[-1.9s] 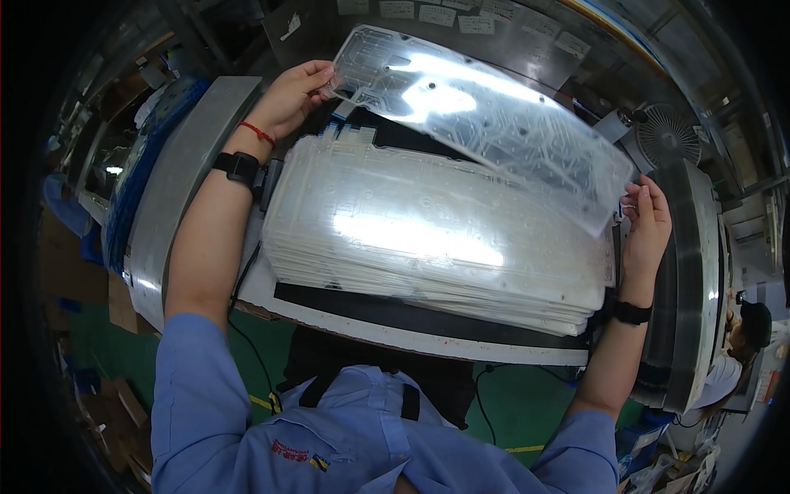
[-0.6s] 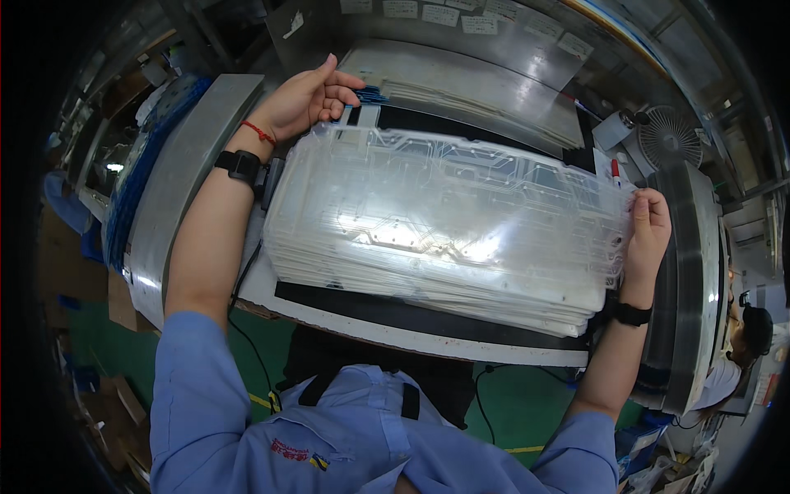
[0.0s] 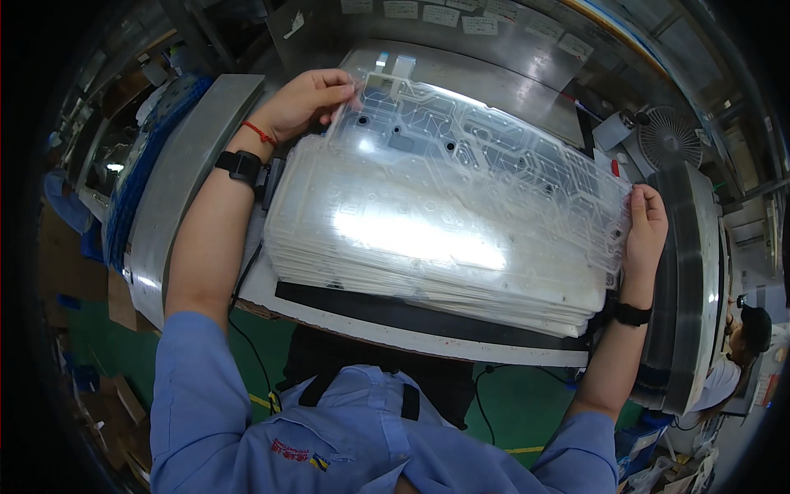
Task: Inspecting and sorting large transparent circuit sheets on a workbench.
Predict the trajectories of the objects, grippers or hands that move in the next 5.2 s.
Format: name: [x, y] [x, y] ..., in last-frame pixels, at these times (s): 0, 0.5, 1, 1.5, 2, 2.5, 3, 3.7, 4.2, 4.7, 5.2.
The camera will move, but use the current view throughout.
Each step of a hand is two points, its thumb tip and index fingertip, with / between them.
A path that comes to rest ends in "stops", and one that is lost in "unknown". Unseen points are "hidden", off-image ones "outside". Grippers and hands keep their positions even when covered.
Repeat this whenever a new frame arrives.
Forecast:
transparent circuit sheet: [479, 164] [479, 127] [491, 123] [492, 128] [463, 87] [463, 87] hidden hidden hidden hidden hidden
transparent circuit sheet: [444, 225] [444, 225] [444, 225] [444, 225] [444, 225] [458, 191] [474, 133] [498, 108] [493, 129] [465, 87] [465, 87]
left hand: [353, 88]/[360, 95] [334, 61]/[345, 69] [331, 57]/[345, 61] [344, 73]/[353, 74] [323, 59]/[336, 61] [337, 63]/[355, 75] [342, 69]/[351, 75] [320, 49]/[340, 60] [347, 77]/[352, 80] [327, 62]/[333, 61] [330, 66]/[339, 66]
right hand: [638, 190]/[631, 186] [639, 191]/[628, 190] [646, 193]/[641, 186] [639, 193]/[641, 175] [618, 192]/[610, 182] [620, 198]/[618, 193] [638, 190]/[631, 183] [650, 193]/[636, 190] [633, 193]/[642, 173] [615, 196]/[613, 181] [580, 236]/[584, 215]

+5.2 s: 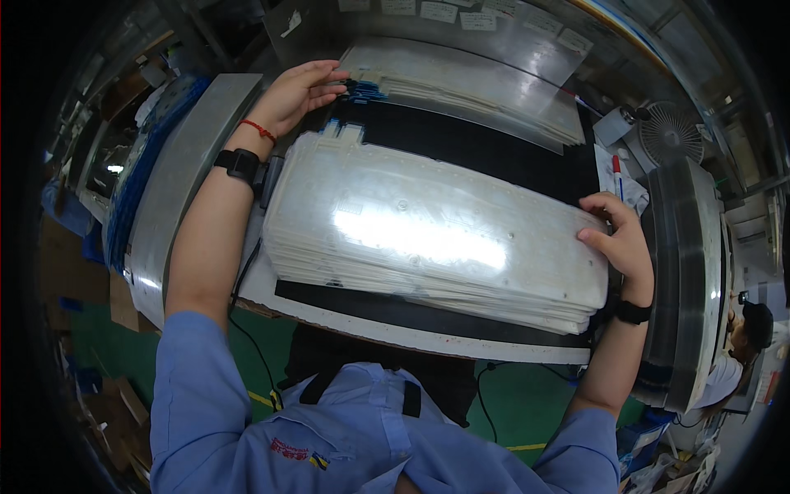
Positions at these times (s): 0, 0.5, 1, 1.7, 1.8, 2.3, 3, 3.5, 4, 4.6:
transparent circuit sheet: [444, 215] [444, 215] [446, 214] [460, 190] [460, 189] [471, 159] [478, 112] [496, 98] [494, 127] [468, 81]
left hand: [328, 63]/[337, 64] [329, 64]/[341, 67] [333, 66]/[344, 70] [350, 92]/[360, 82] [349, 94]/[358, 79] [332, 61]/[348, 71] [337, 67]/[347, 67] [316, 51]/[333, 58] [344, 73]/[349, 75] [323, 58]/[334, 57]
right hand: [582, 232]/[585, 211] [580, 235]/[587, 210] [582, 233]/[596, 215] [600, 204]/[598, 195] [599, 206]/[596, 197] [618, 191]/[617, 181] [625, 187]/[617, 186] [637, 186]/[627, 186] [631, 189]/[634, 171] [592, 211]/[588, 198]

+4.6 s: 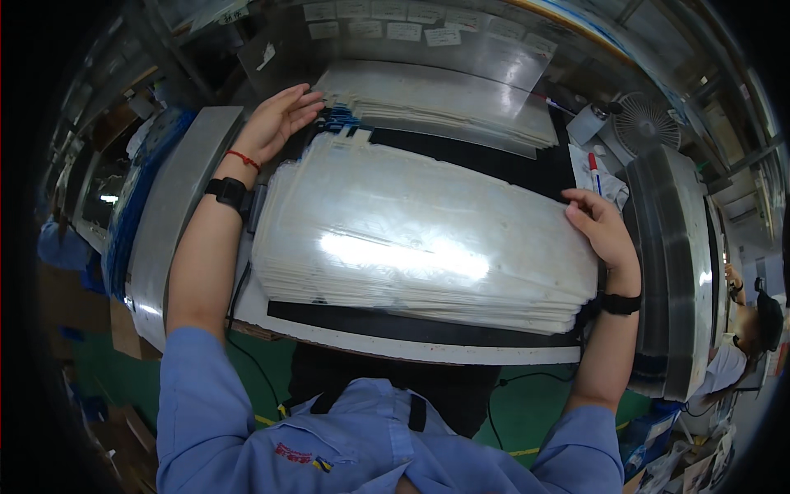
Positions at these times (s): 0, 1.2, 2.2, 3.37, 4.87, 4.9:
transparent circuit sheet: [438, 207] [438, 182] [438, 132] [449, 129] [460, 137] [460, 136]
left hand: [298, 87]/[309, 85] [317, 101]/[326, 106] [312, 91]/[322, 95] [307, 88]/[319, 90] [315, 96]/[323, 96] [316, 95]/[324, 96]
right hand: [569, 211]/[565, 199] [583, 195]/[580, 184] [599, 180]/[590, 178] [607, 181]/[596, 180] [605, 184]/[608, 164] [605, 184]/[609, 164]

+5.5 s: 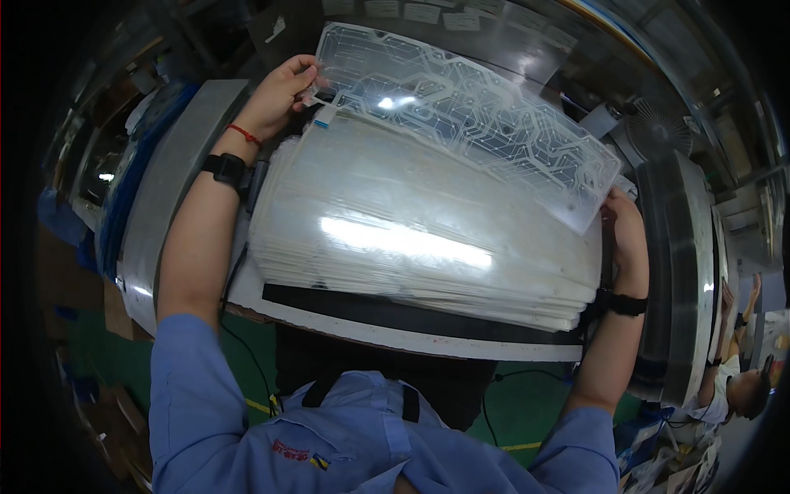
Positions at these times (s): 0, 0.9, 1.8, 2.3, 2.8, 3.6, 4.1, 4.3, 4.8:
transparent circuit sheet: [467, 114] [449, 74] hidden hidden hidden hidden hidden hidden hidden
transparent circuit sheet: [439, 200] [453, 156] [455, 117] [457, 112] [481, 102] [467, 117] [459, 92] [446, 77] [446, 77]
transparent circuit sheet: hidden hidden [436, 197] [436, 197] [436, 197] [436, 197] [440, 189] [450, 179] [457, 154]
left hand: [316, 65]/[323, 66] [312, 58]/[335, 76] [321, 71]/[329, 76] [317, 65]/[328, 71] [294, 49]/[310, 57] [320, 73]/[326, 76] [312, 70]/[321, 71] [306, 60]/[320, 62] [331, 96]/[336, 101]
right hand: [604, 198]/[592, 186] [622, 183]/[617, 177] [615, 181]/[606, 176] [616, 181]/[608, 180] [635, 177]/[624, 172] [600, 194]/[594, 184] [604, 187]/[600, 185] [615, 184]/[611, 180] [618, 183]/[615, 180]

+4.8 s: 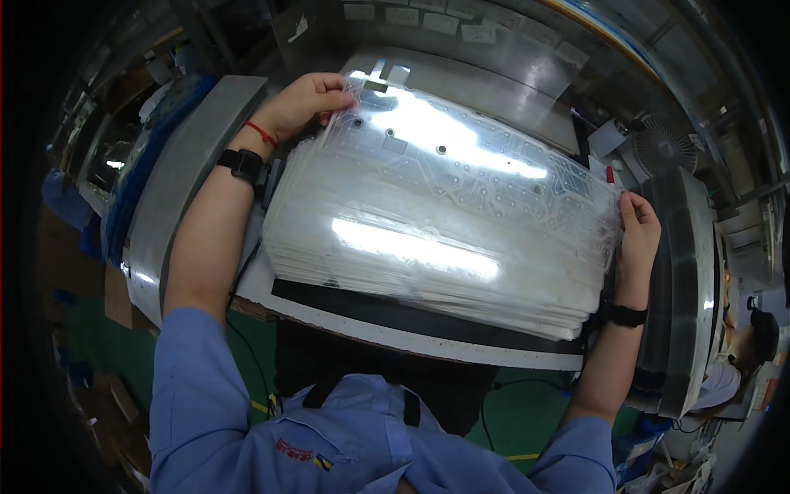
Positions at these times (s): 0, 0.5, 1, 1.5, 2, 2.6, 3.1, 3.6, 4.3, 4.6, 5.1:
transparent circuit sheet: [472, 163] [475, 126] [493, 110] [490, 135] [487, 135] [469, 94] [464, 83] hidden hidden hidden hidden
transparent circuit sheet: hidden [450, 204] [450, 204] [450, 204] [450, 204] [450, 204] [469, 170] [468, 141] [497, 111] [486, 134] [487, 136]
left hand: [351, 99]/[355, 104] [339, 69]/[346, 79] [317, 54]/[335, 65] [344, 72]/[356, 74] [344, 77]/[353, 77] [330, 68]/[341, 68] [335, 63]/[355, 81] [344, 78]/[351, 85] [317, 51]/[330, 58] [337, 65]/[347, 73] [348, 77]/[352, 81]
right hand: [624, 197]/[621, 194] [620, 197]/[612, 196] [639, 194]/[629, 191] [626, 196]/[628, 181] [631, 193]/[625, 179] [604, 205]/[598, 204] [632, 195]/[626, 190] [631, 192]/[622, 188] [641, 194]/[628, 191] [627, 194]/[628, 180] [631, 196]/[631, 179]

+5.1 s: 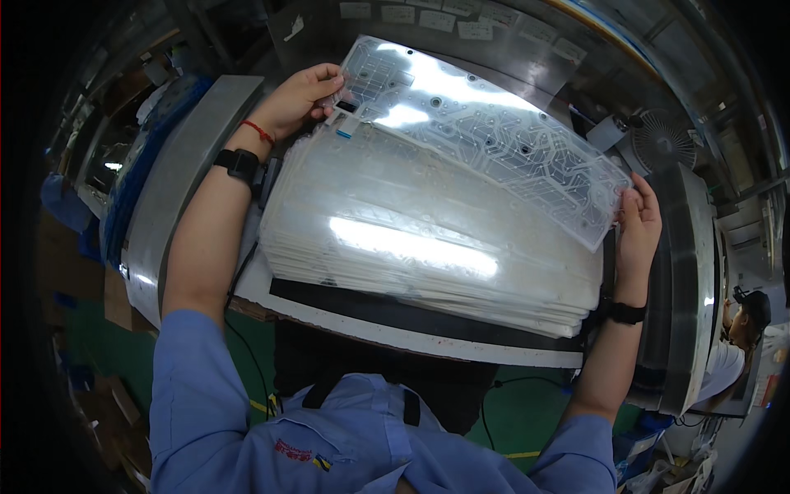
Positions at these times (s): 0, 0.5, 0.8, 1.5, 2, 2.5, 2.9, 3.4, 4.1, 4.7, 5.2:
transparent circuit sheet: [484, 133] [478, 107] [460, 85] [460, 85] hidden hidden hidden hidden hidden hidden hidden
transparent circuit sheet: [444, 206] [444, 206] [453, 193] [469, 164] [467, 135] [490, 112] [484, 130] [471, 100] [461, 89] [461, 89] hidden
transparent circuit sheet: hidden hidden hidden hidden [446, 204] [446, 204] [446, 204] [446, 204] [457, 195] [470, 175] [473, 130]
left hand: [344, 76]/[348, 80] [332, 69]/[340, 70] [317, 60]/[330, 62] [349, 87]/[352, 96] [334, 68]/[341, 74] [310, 48]/[326, 59] [340, 74]/[346, 76] [326, 70]/[336, 69] [329, 67]/[341, 71] [351, 97]/[361, 93] [338, 75]/[345, 79]
right hand: [629, 193]/[629, 176] [598, 208]/[594, 199] [604, 201]/[600, 197] [627, 191]/[622, 188] [618, 191]/[610, 194] [642, 191]/[633, 187] [624, 192]/[634, 171] [615, 195]/[615, 179] [611, 197]/[605, 195] [629, 193]/[623, 192] [622, 190]/[612, 191]

